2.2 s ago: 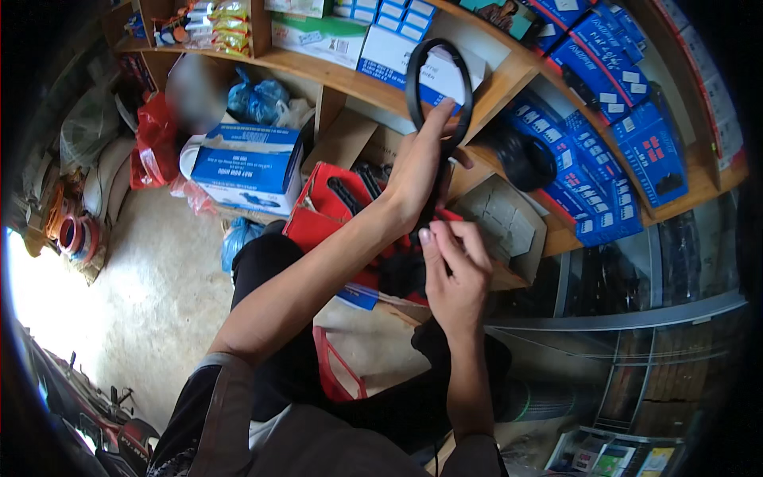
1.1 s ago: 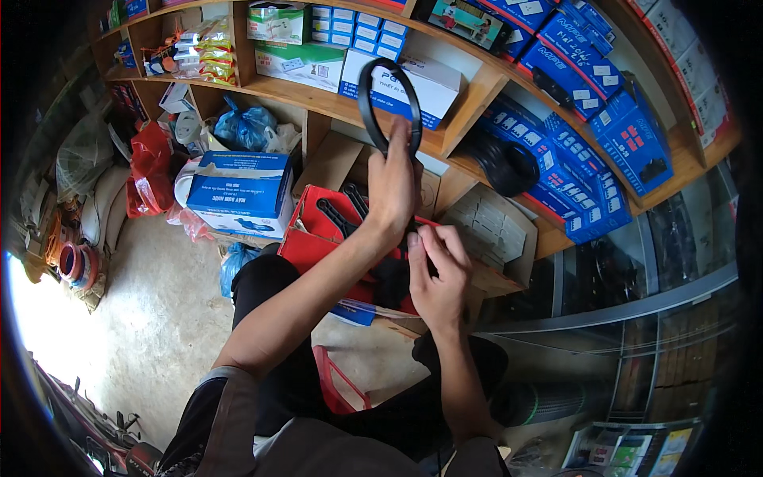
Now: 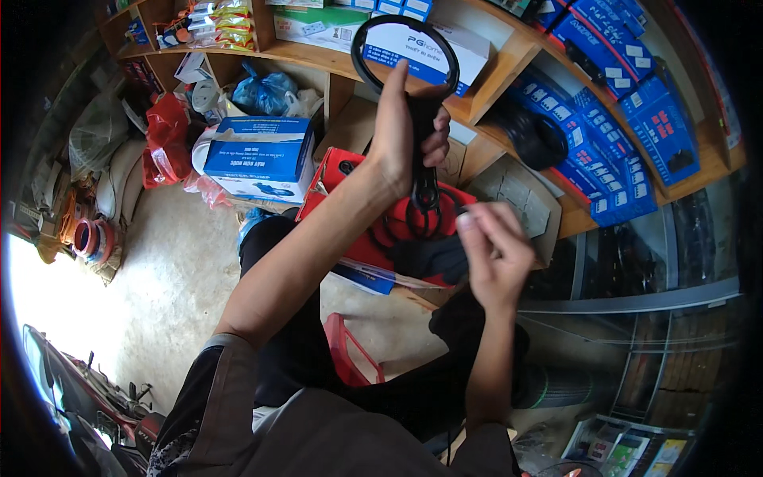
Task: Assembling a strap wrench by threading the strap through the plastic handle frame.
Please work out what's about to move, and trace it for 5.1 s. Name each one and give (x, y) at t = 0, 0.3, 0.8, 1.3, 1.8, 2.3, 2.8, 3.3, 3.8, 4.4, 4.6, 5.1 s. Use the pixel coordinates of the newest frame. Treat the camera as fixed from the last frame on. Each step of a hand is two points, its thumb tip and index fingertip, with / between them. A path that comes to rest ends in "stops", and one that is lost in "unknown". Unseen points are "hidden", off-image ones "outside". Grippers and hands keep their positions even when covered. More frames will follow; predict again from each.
black plastic ring wrench: (420, 105) (469, 164) (455, 139) (453, 134) (489, 176) (467, 148) (457, 142) (441, 139) (417, 134) (409, 103) (405, 103) (438, 124)
black cloth: (434, 256) (511, 217) (494, 186) (559, 270) (504, 237) (492, 248) (455, 260) (428, 257) (431, 259) (421, 292) (449, 290) (460, 274)
left hand: (403, 63)/(454, 94) (504, 164)/(508, 174) (497, 141)/(497, 126) (473, 108)/(499, 127) (533, 198)/(528, 160) (507, 146)/(503, 140) (464, 96)/(495, 123) (441, 103)/(456, 135) (402, 82)/(432, 102) (378, 57)/(425, 67) (384, 50)/(433, 64) (431, 81)/(470, 102)
right hand: (467, 217)/(469, 203) (565, 202)/(566, 176) (506, 218)/(508, 199) (628, 251)/(616, 228) (545, 195)/(536, 178) (516, 200)/(525, 183) (466, 223)/(475, 209) (445, 225)/(445, 212) (448, 225)/(456, 211) (444, 241)/(445, 233) (496, 226)/(487, 210) (494, 219)/(483, 202)

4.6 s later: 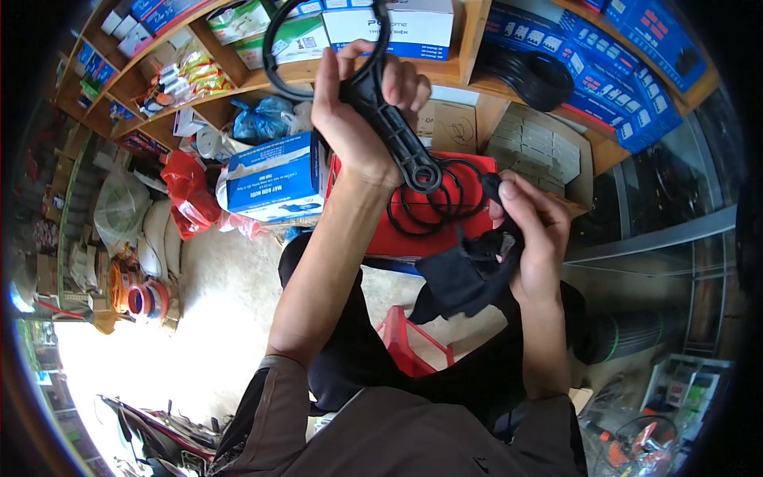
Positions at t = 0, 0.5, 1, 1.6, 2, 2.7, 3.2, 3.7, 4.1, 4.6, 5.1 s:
black plastic ring wrench: (364, 93) (410, 100) (427, 103) (450, 111) (410, 114) (539, 72) (523, 52) (525, 64) (519, 62) (526, 62) (526, 62)
black cloth: (471, 272) (481, 251) (461, 248) (446, 255) (454, 230) hidden hidden (540, 262) (524, 259) (498, 255) (515, 204)
left hand: (323, 51)/(372, 45) (385, 60)/(432, 65) (402, 57)/(456, 69) (440, 73)/(463, 97) (380, 79)/(413, 100) (545, 97)/(542, 45) (526, 79)/(518, 31) (523, 92)/(521, 52) (515, 80)/(517, 43) (528, 65)/(524, 49) (501, 185)/(513, 187)
right hand: (505, 190)/(493, 175) (502, 183)/(489, 166) (473, 200)/(473, 187) (465, 205)/(459, 193) (460, 209)/(463, 187) (478, 275)/(479, 256) (493, 287)/(493, 267) (487, 284)/(486, 263) (484, 283)/(485, 267) (494, 247)/(490, 220) (572, 164)/(573, 139)

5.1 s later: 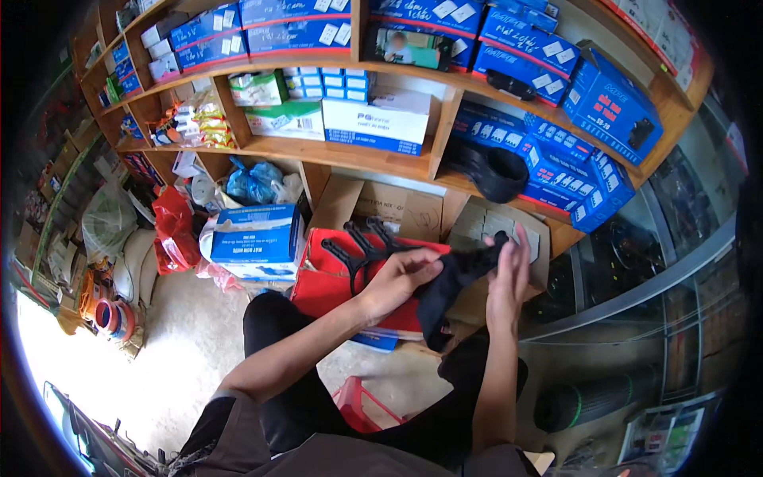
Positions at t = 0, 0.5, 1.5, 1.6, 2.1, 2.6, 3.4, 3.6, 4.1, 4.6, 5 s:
black cloth: (451, 280) (496, 267) (505, 258) (485, 262) (445, 265) (477, 245) (468, 249) (478, 245) (478, 271) (433, 278) (435, 301)
black plastic ring wrench: (354, 264) (359, 260) (376, 243) (382, 232) (406, 243) (411, 283) (412, 301) (390, 266) (385, 246) (395, 234) (393, 267)
left hand: (438, 265)/(450, 266) (353, 238)/(356, 236) (303, 186)/(318, 198) (297, 178)/(312, 188) (323, 183)/(336, 191) (351, 199)/(361, 212) (441, 250)/(436, 267) (417, 221)/(405, 243) (406, 235)/(396, 229) (421, 248)/(401, 239) (417, 248)/(403, 240)
right hand: (502, 247)/(508, 226) (524, 247)/(511, 241) (550, 265)/(529, 229) (531, 266)/(512, 224) (486, 254)/(458, 226) (532, 249)/(495, 216) (512, 253)/(510, 225) (554, 259)/(552, 244) (574, 276)/(549, 263) (463, 273)/(470, 270) (484, 256)/(480, 255)

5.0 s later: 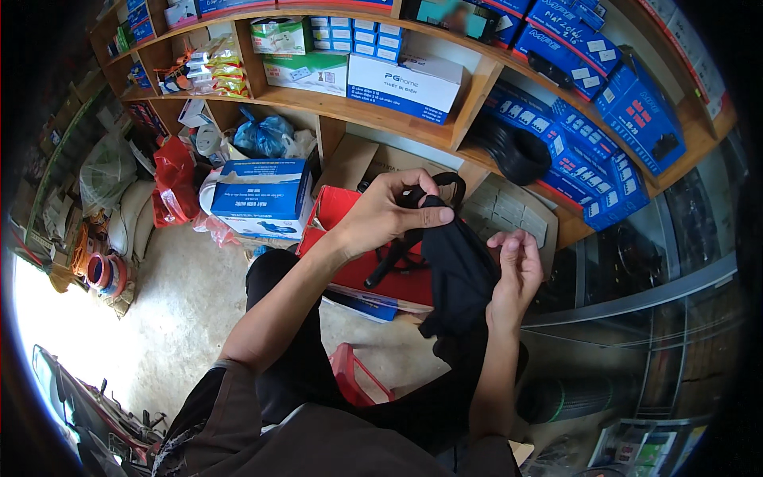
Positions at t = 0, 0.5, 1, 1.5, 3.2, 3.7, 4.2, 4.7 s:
black cloth: (459, 277) (469, 268) (474, 266) (466, 245) (480, 219) (489, 235) (451, 257) (451, 255)
black plastic ring wrench: (408, 236) (421, 247) (424, 247) (427, 255) (448, 231) (435, 222) stops
left hand: (447, 218)/(432, 208) (453, 216)/(439, 213) (452, 212)/(442, 208) (467, 226)/(472, 212) (466, 236)/(478, 221) (467, 210)/(471, 204) (462, 204)/(456, 207) (465, 205)/(460, 213)
right hand: (514, 236)/(508, 235) (535, 240)/(522, 249) (543, 237)/(530, 250) (492, 243)/(496, 226) (473, 229)/(495, 201) (503, 225)/(506, 214) (473, 227)/(478, 213) (467, 232)/(474, 207)

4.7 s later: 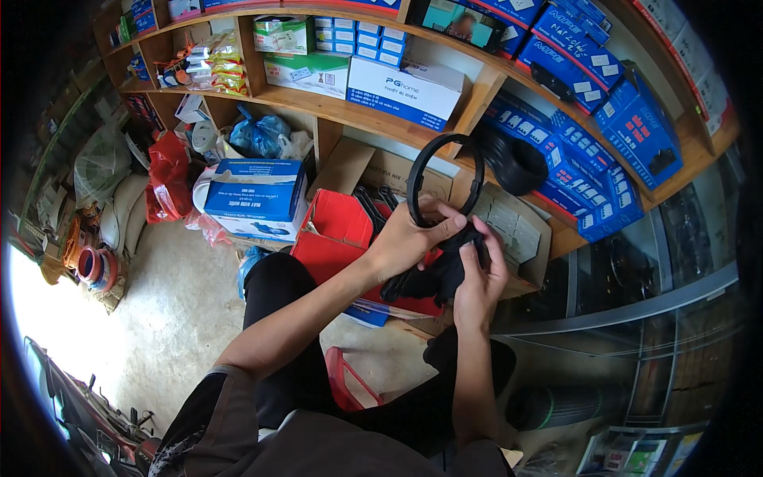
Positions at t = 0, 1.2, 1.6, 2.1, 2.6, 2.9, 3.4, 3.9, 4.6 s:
black cloth: (448, 267) (434, 264) (412, 262) (411, 253) (445, 302) (414, 240) (425, 296) (469, 242) (449, 278)
black plastic ring wrench: (432, 229) (420, 219) (409, 214) (404, 214) (402, 219) (409, 221) (396, 214) (421, 224) (415, 243)
left hand: (464, 218)/(459, 226) (383, 149)/(464, 181) (376, 151)/(448, 180) (370, 150)/(440, 181) (352, 142)/(450, 174) (380, 155)/(451, 186) (348, 143)/(443, 183) (454, 215)/(439, 235) (455, 248)/(455, 248)
right hand: (465, 244)/(472, 220) (440, 243)/(452, 223) (416, 239)/(419, 224) (407, 233)/(411, 216) (471, 241)/(467, 232) (422, 251)/(422, 227) (466, 244)/(437, 242) (529, 239)/(512, 235) (480, 286)/(513, 263)

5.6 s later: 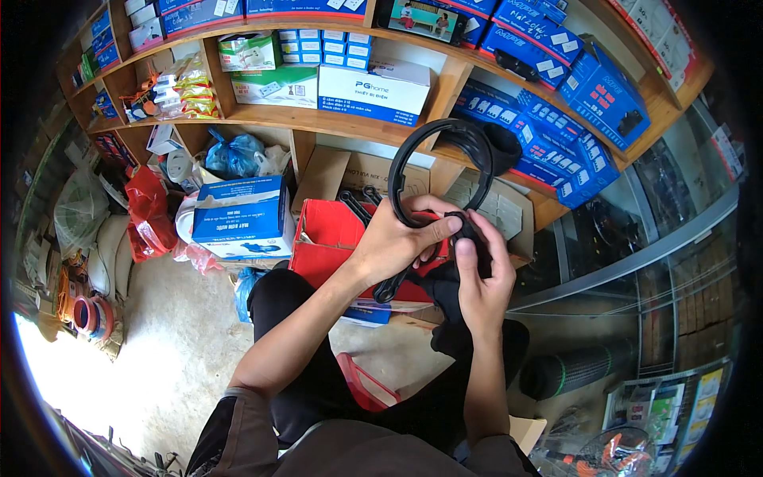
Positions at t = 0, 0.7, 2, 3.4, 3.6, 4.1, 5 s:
black cloth: (453, 280) (442, 264) (414, 312) (449, 265) (445, 259) (420, 239) (440, 291)
black plastic ring wrench: (423, 230) (413, 224) (404, 216) (400, 217) (403, 220) (401, 212) (414, 242)
left hand: (459, 227)/(458, 220) (380, 146)/(455, 183) (360, 163)/(430, 178) (342, 149)/(443, 182) (341, 152)/(445, 183) (348, 160)/(433, 173) (397, 179)/(445, 220)
right hand: (464, 239)/(473, 216) (441, 231)/(440, 217) (444, 244)/(432, 247) (444, 231)/(450, 217) (440, 233)/(437, 216) (407, 215)/(413, 199) (426, 252)/(424, 242)

